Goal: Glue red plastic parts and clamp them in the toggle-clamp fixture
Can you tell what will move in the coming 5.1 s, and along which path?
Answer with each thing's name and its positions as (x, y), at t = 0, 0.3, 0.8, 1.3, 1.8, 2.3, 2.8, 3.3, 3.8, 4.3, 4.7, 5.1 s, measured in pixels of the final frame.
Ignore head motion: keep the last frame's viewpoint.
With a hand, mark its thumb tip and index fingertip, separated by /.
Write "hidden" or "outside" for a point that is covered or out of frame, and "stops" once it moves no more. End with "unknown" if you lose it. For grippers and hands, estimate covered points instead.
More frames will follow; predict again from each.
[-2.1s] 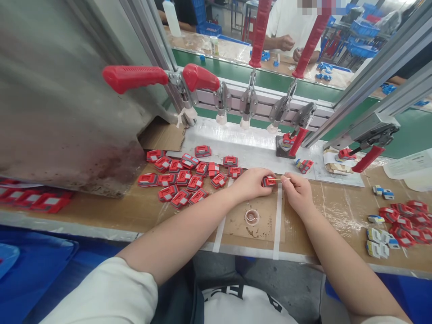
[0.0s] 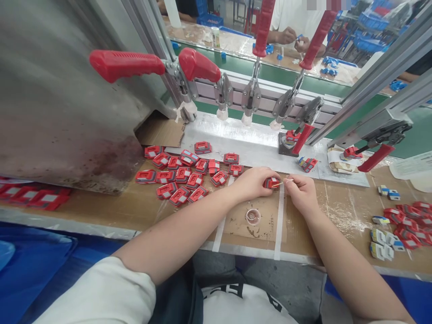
thin wooden glue stick: (281, 182) (281, 184) (283, 183) (283, 182) (258, 214) (260, 216) (262, 217) (286, 183) (286, 184) (290, 196) (261, 218) (258, 219)
left hand: (270, 190)/(281, 181) (270, 190)/(280, 181) (271, 190)/(279, 182) (272, 190)/(278, 182) (276, 187)/(280, 180) (280, 186)/(279, 183) (277, 189)/(277, 185) (275, 191)/(276, 188) (275, 191)/(275, 188) (274, 192)/(278, 185) (275, 186)/(280, 179) (278, 185)/(280, 173)
right hand: (285, 180)/(292, 193) (288, 180)/(297, 193) (289, 180)/(301, 193) (290, 179)/(302, 193) (260, 218)/(276, 222) (278, 211)/(287, 220) (269, 209)/(286, 221) (293, 178)/(299, 196) (294, 179)/(302, 197) (293, 193)/(305, 211) (275, 218)/(281, 225) (385, 221)/(387, 221)

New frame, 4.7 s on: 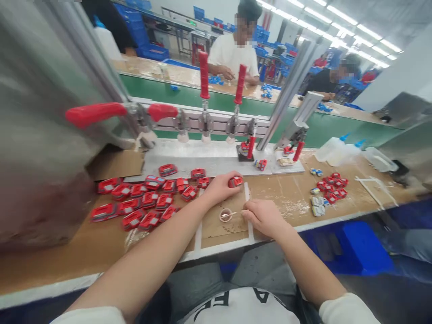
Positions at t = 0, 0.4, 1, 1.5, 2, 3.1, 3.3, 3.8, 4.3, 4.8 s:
red plastic toy car shell: (236, 181) (237, 179) (235, 176) (234, 170) (236, 172) (246, 173) (246, 169) (237, 158) (246, 147) (247, 144)
white, blue and yellow plastic insert: (315, 191) (317, 191) (263, 165) (247, 166) (244, 170) hidden hidden hidden hidden hidden
small red-handled toggle clamp lever: (251, 148) (251, 148) (251, 148) (251, 148) (251, 148) (251, 148) (251, 148) (253, 147) (268, 131) (268, 138)
left hand: (240, 187)/(243, 181) (241, 185)/(242, 176) (245, 188)/(241, 172) (243, 180)/(238, 164) (244, 182)/(240, 165) (246, 179)/(242, 168) (247, 176)/(248, 166) (241, 164)/(238, 158) (252, 151)/(247, 147) (251, 149)/(248, 142)
right hand: (243, 211)/(250, 215) (317, 191)/(319, 190) (270, 164)/(262, 161) (249, 169)/(248, 162) (243, 175)/(242, 167) (244, 172)/(236, 168) (246, 169)/(240, 165) (256, 147)/(258, 152) (275, 132)/(266, 126) (272, 133)/(265, 136)

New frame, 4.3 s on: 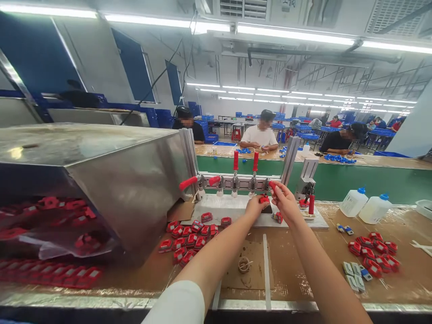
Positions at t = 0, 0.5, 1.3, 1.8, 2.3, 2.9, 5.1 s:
white glue bottle with blue nozzle: (374, 209) (374, 209) (374, 209) (374, 209) (374, 209) (374, 209) (338, 237)
small red-handled toggle clamp lever: (273, 186) (273, 191) (269, 196) (268, 198) stops
assembled red toy car with blue-white insert: (278, 217) (278, 217) (278, 217) hidden hidden (319, 193) hidden
right hand: (276, 187)/(272, 183) (274, 188)/(272, 190) (270, 202)/(270, 202) (266, 208)/(263, 210) (277, 216)/(274, 212) (321, 197)/(322, 198) (309, 247)/(321, 237)

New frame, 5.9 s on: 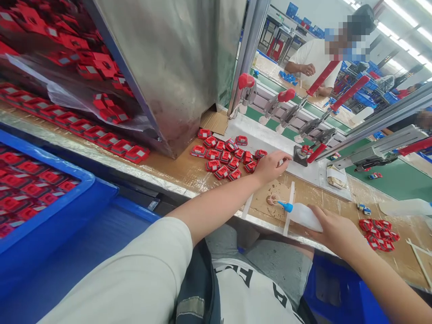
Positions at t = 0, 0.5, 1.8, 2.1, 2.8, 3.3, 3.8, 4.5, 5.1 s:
thin wooden glue stick: (274, 201) (274, 201) (274, 201) (274, 201) (274, 201) (275, 200) (275, 199) (297, 177) (296, 178)
red plastic toy car shell: (261, 154) (261, 154) (261, 154) (261, 154) (261, 154) (274, 160) (289, 166) (288, 177) (288, 178)
white glue bottle with blue nozzle: (305, 216) (308, 209) (310, 220) (411, 199) hidden hidden hidden hidden hidden
left hand: (287, 162)/(291, 161) (287, 161)/(291, 161) (287, 162)/(291, 162) (289, 163)/(291, 164) (268, 160)/(266, 153) (284, 158)/(283, 153) (299, 171)/(293, 171) (291, 184)/(292, 183) (291, 184)/(291, 184)
right hand: (308, 226)/(307, 210) (322, 216)/(313, 205) (308, 227)/(313, 213) (395, 190)/(410, 193) (356, 176)/(351, 175) (277, 201)/(277, 204) (278, 198)/(284, 204) (304, 173)/(305, 185) (303, 173)/(303, 185)

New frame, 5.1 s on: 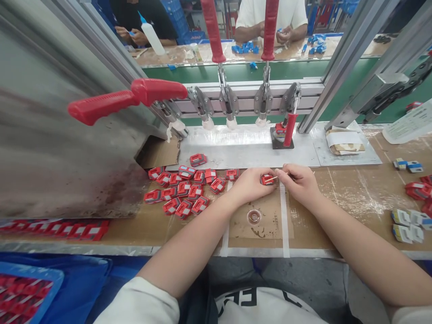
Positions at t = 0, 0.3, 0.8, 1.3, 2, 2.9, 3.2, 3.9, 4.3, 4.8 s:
thin wooden glue stick: (273, 178) (273, 176) (277, 179) (258, 216) (260, 214) (275, 181) (276, 182) (257, 216) stops
red plastic toy car shell: (267, 179) (268, 180) (268, 179) (269, 180) (269, 180) (269, 180) (268, 180) (267, 173) (266, 170) (270, 175)
left hand: (275, 185)/(277, 184) (274, 186)/(277, 185) (274, 186)/(276, 184) (274, 186)/(280, 183) (273, 186)/(279, 183) (273, 186)/(279, 182) (272, 186)/(278, 183) (273, 183)/(273, 178) (276, 180)/(273, 172) (279, 186)/(278, 180)
right hand: (277, 171)/(287, 184) (278, 170)/(289, 183) (282, 172)/(296, 186) (259, 215)/(277, 221) (264, 206)/(282, 214) (278, 174)/(292, 187) (281, 174)/(297, 187) (253, 219)/(270, 216) (354, 192)/(361, 206) (259, 214)/(277, 224)

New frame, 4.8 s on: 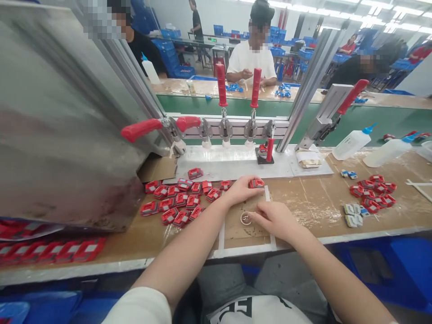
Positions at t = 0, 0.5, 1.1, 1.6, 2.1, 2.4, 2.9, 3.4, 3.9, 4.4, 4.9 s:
thin wooden glue stick: (248, 216) (252, 214) (267, 183) (267, 184) (262, 201) (249, 217) (250, 216) (250, 216) (250, 216) (250, 216) hidden
red plastic toy car shell: (257, 183) (256, 183) (257, 186) (257, 185) (257, 186) (259, 184) (256, 180) (261, 180) (259, 181) (272, 181) (313, 157)
white, blue and yellow plastic insert: (348, 209) (348, 209) (348, 209) (348, 209) (348, 209) (348, 209) (351, 208) (322, 207) (272, 183) (278, 180) hidden
left hand: (264, 190)/(263, 187) (263, 191)/(263, 187) (266, 193)/(263, 191) (266, 194)/(264, 191) (265, 193)/(264, 189) (264, 192)/(265, 186) (266, 186)/(260, 180) (267, 189)/(267, 176) (266, 192)/(265, 179) (274, 186)/(276, 176) (319, 166)/(317, 158)
right hand: (250, 213)/(264, 221) (258, 208)/(270, 217) (272, 178)/(277, 190) (273, 179)/(277, 191) (269, 195)/(277, 207) (249, 215)/(261, 220) (349, 212)/(354, 216) (318, 209)/(320, 205) (271, 189)/(269, 184) (277, 187)/(271, 175) (323, 157)/(315, 158)

